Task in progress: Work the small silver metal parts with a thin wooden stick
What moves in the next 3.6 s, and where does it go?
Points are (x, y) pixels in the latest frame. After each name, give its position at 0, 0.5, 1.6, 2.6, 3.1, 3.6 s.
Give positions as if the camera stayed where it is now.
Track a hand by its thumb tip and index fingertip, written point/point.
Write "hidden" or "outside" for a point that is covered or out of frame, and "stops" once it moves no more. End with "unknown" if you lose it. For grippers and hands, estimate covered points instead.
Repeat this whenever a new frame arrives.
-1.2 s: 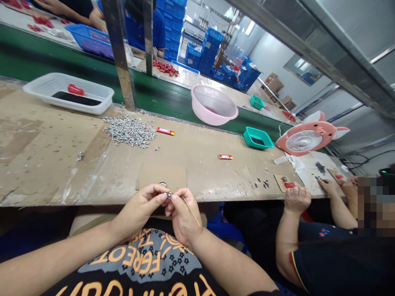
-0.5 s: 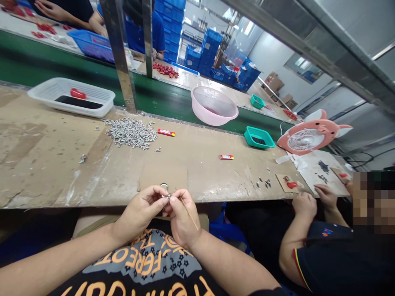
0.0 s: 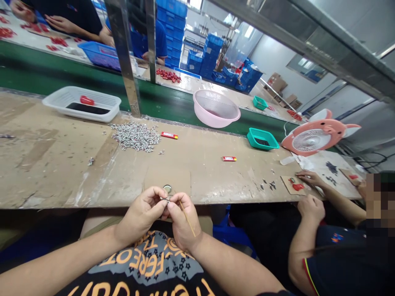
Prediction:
thin wooden stick: (188, 220) (188, 222) (186, 218) (187, 205) (188, 204) (212, 199)
pile of small silver metal parts: (136, 136) (136, 136) (136, 136) (145, 138) (170, 149) (170, 151)
left hand: (168, 200)/(166, 199) (168, 204)/(169, 197) (161, 197)/(162, 190) (142, 135)/(134, 127) (174, 145)/(169, 136) (154, 127)/(143, 124)
right hand: (171, 204)/(172, 202) (172, 201)/(173, 202) (170, 198)/(171, 198) (179, 209)/(176, 179) (180, 202)/(178, 178) (207, 186)/(207, 176)

